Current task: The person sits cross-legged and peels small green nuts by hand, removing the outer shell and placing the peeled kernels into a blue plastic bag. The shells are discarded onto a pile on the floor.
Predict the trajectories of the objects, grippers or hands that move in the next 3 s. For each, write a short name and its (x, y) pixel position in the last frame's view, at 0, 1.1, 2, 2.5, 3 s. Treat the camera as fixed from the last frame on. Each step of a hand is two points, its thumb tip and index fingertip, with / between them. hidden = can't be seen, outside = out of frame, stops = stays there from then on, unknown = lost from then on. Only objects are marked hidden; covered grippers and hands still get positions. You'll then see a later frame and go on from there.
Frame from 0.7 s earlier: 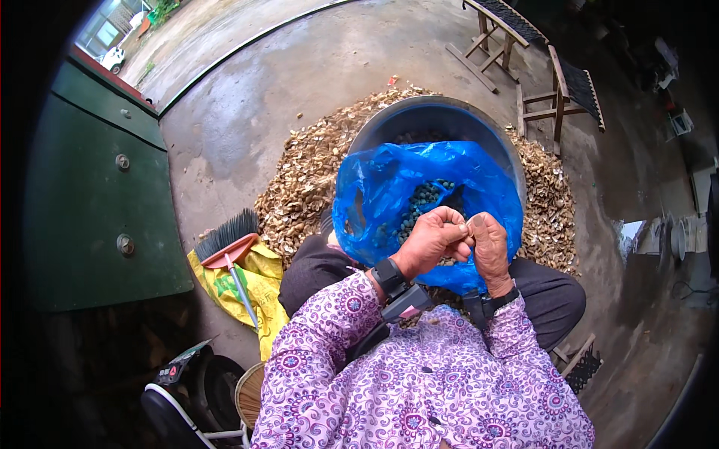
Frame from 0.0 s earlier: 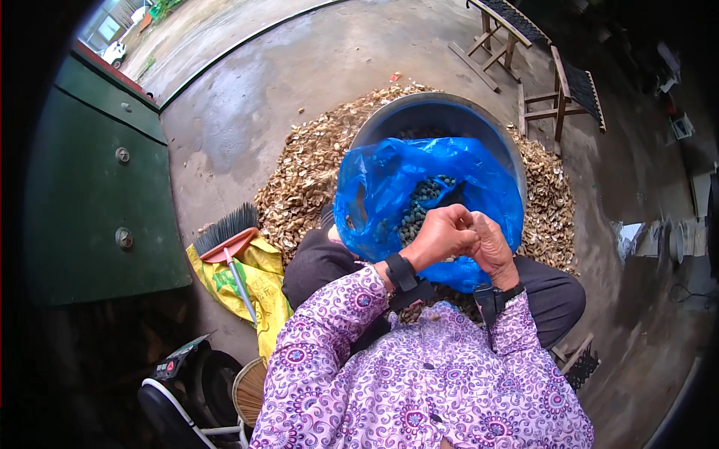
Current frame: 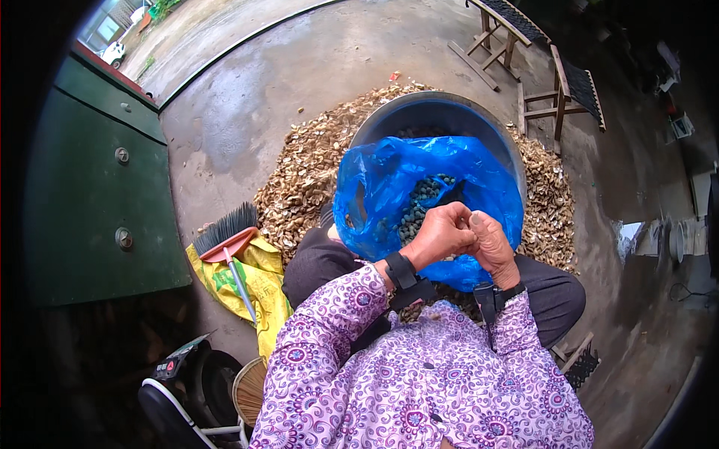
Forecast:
left hand: (478, 229)/(472, 217) (461, 238)/(459, 226) (468, 232)/(466, 229) (471, 237)/(474, 234) (470, 236)/(477, 234)
right hand: (477, 213)/(469, 221) (462, 242)/(465, 242) (476, 217)/(468, 225) (470, 254)/(447, 200) (463, 245)/(440, 217)

